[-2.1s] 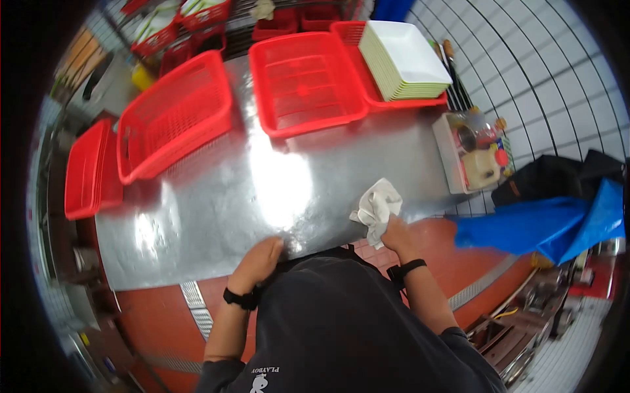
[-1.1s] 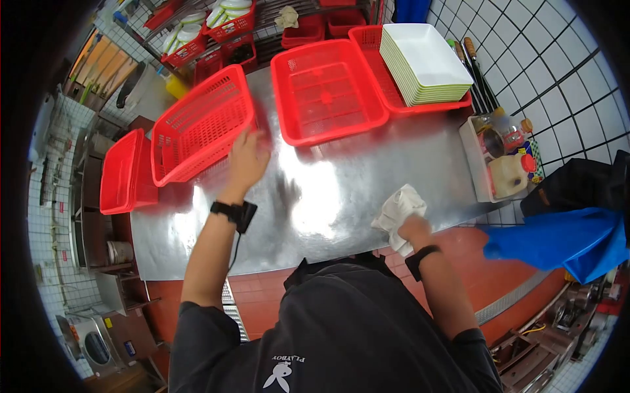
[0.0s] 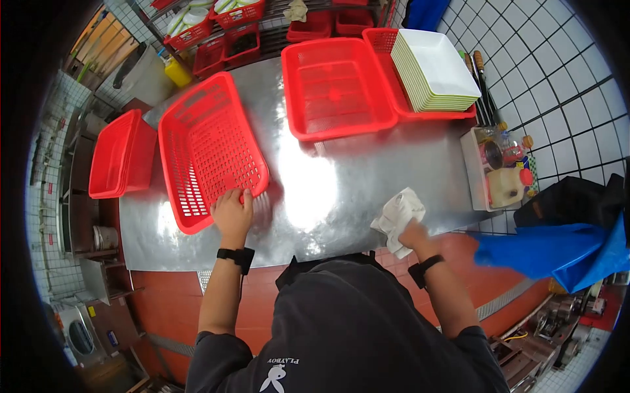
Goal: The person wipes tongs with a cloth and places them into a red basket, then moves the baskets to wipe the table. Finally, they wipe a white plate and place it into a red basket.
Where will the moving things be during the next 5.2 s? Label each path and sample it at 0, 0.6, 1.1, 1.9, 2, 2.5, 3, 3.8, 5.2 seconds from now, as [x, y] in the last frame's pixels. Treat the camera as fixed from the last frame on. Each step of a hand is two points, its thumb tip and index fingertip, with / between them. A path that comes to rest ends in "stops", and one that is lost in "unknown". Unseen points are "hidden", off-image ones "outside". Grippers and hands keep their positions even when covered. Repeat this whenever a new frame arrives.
white cloth: [399, 218] [399, 218] [399, 219] [398, 218] [398, 218] [397, 217] [392, 217] [388, 227] [388, 227]
large red slotted basket: [212, 155] [230, 117] [219, 105] stops
red fine-mesh basket: [338, 88] [338, 88] [338, 88] [338, 88] [338, 88] [338, 88] [338, 88] [338, 114] [329, 165]
left hand: [243, 193]/[236, 192] [259, 151]/[252, 153] [250, 235]/[239, 220] [264, 254]/[244, 239] stops
right hand: [402, 233]/[412, 224] [402, 232]/[410, 223] [399, 240]/[409, 229] [400, 240]/[412, 227] [400, 240]/[412, 227] [393, 245]/[410, 226] [396, 241]/[412, 220] [359, 193]/[355, 166] [311, 248]/[304, 235]

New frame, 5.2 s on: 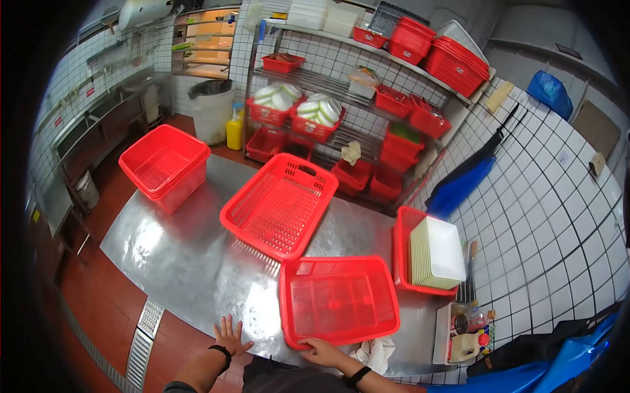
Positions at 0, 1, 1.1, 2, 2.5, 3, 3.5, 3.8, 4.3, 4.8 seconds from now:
white cloth: [375, 353] [375, 353] [375, 353] [388, 345] [402, 339] [398, 335] [393, 331] [391, 332] [393, 347] [394, 351]
red fine-mesh basket: [339, 301] [340, 286] [334, 294] [310, 302] stops
right hand: [303, 354]/[300, 342] [371, 339]/[374, 333] [361, 351]/[366, 343] [355, 361]/[366, 344] [374, 347]/[386, 334] unknown

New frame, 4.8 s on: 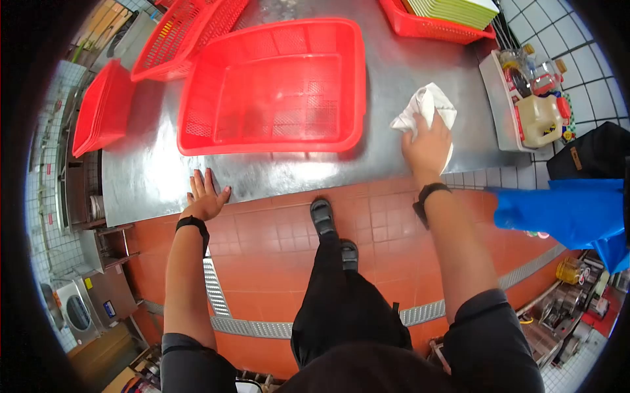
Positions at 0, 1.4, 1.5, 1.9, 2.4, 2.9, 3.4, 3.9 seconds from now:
white cloth: [426, 112] [427, 78] [428, 77] [424, 80] [422, 81] [420, 83] [416, 88] [417, 97]

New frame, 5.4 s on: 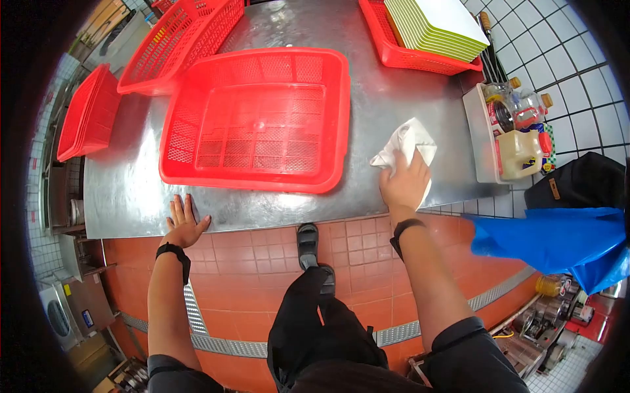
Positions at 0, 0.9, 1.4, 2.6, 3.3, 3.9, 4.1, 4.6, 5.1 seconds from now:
white cloth: [407, 146] [405, 146] [404, 146] [414, 155] [420, 150] [421, 152] [420, 153] [462, 157] outside
red fine-mesh basket: [257, 122] [257, 122] [257, 122] [257, 122] [295, 156] [303, 151] stops
white rectangular plate with green underside: [453, 18] [453, 18] [453, 18] [453, 18] [453, 18] [446, 9] [453, 5] outside [214, 56]
right hand: [392, 168]/[398, 151] [391, 168]/[398, 151] [390, 169]/[397, 152] [418, 174]/[420, 162] [423, 167]/[425, 156] [425, 164]/[425, 159] [423, 166]/[426, 160] [500, 154]/[491, 141] [235, 98]/outside

